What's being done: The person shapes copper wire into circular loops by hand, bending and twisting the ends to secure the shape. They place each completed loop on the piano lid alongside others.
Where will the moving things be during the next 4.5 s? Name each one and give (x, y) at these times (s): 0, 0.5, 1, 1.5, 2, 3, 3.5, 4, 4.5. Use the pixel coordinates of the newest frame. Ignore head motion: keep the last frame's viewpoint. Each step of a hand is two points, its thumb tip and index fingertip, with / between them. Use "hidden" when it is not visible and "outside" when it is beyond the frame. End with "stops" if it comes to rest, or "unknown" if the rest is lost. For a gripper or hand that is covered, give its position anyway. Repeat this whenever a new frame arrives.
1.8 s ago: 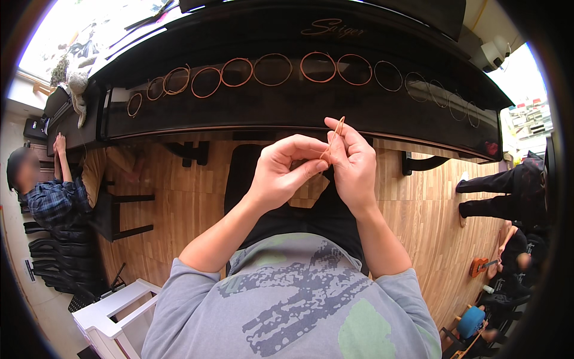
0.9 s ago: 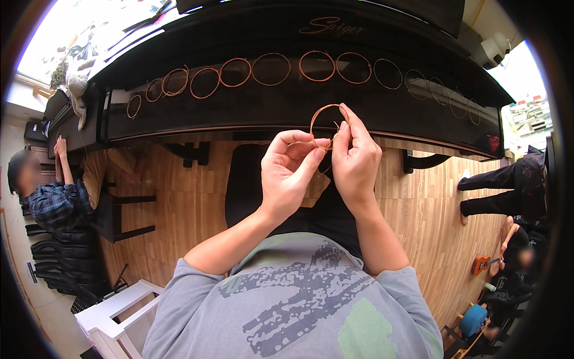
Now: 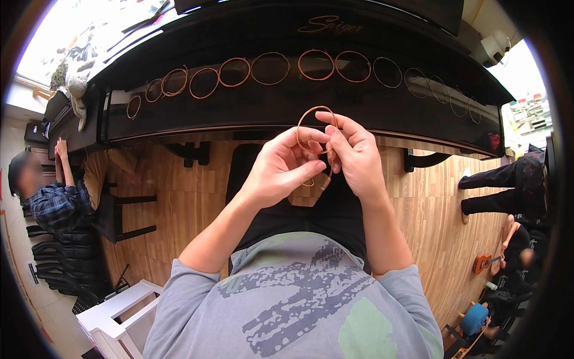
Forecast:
coiled copper wire loop: (317, 130) (302, 135) (316, 138) (308, 154) (321, 152) (333, 158) (332, 153) (334, 146) (341, 136)
left hand: (322, 166)/(325, 139) (301, 140)/(304, 126) (312, 152)/(320, 136) (317, 159)/(320, 145) (320, 159)/(317, 139) (318, 158)/(316, 145) (317, 153)/(314, 140) (310, 147)/(311, 136) (300, 152)/(303, 149)
right hand: (330, 125)/(318, 117) (325, 147)/(315, 131) (318, 153)/(323, 146) (314, 171)/(318, 163) (329, 150)/(334, 143) (320, 143)/(322, 136) (338, 137)/(332, 121) (344, 129)/(335, 121) (355, 119)/(344, 112)

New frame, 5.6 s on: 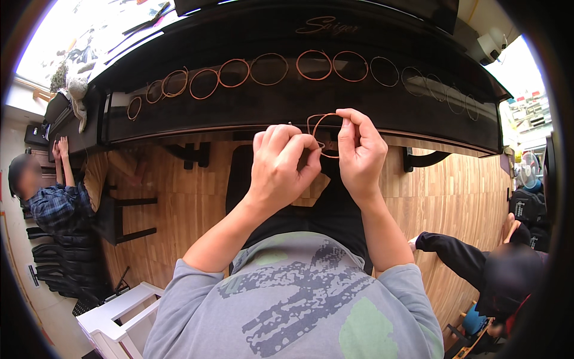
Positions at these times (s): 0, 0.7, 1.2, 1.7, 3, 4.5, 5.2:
left hand: (312, 154)/(310, 148) (285, 146)/(294, 149) (281, 139)/(288, 143) (301, 155)/(301, 161) (307, 149)/(315, 141) (305, 139)/(307, 123) (306, 138)/(314, 125)
right hand: (344, 123)/(340, 113) (358, 116)/(347, 111) (351, 123)/(344, 116) (345, 124)/(343, 114) (348, 119)/(337, 112) (340, 124)/(336, 113) (346, 119)/(339, 110)

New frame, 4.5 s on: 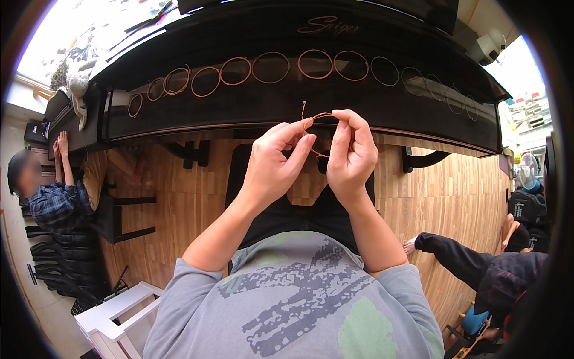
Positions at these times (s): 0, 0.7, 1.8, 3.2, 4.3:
coiled copper wire loop: (325, 135) (329, 132) (302, 124) (289, 98) (290, 101)
left hand: (305, 137)/(308, 121) (306, 136)/(314, 122) (286, 106)/(299, 105) (284, 92)/(289, 86) (285, 87)/(285, 82)
right hand: (341, 121)/(336, 111) (346, 117)/(340, 108) (313, 107)/(309, 100) (297, 82)/(296, 85) (297, 84)/(293, 82)

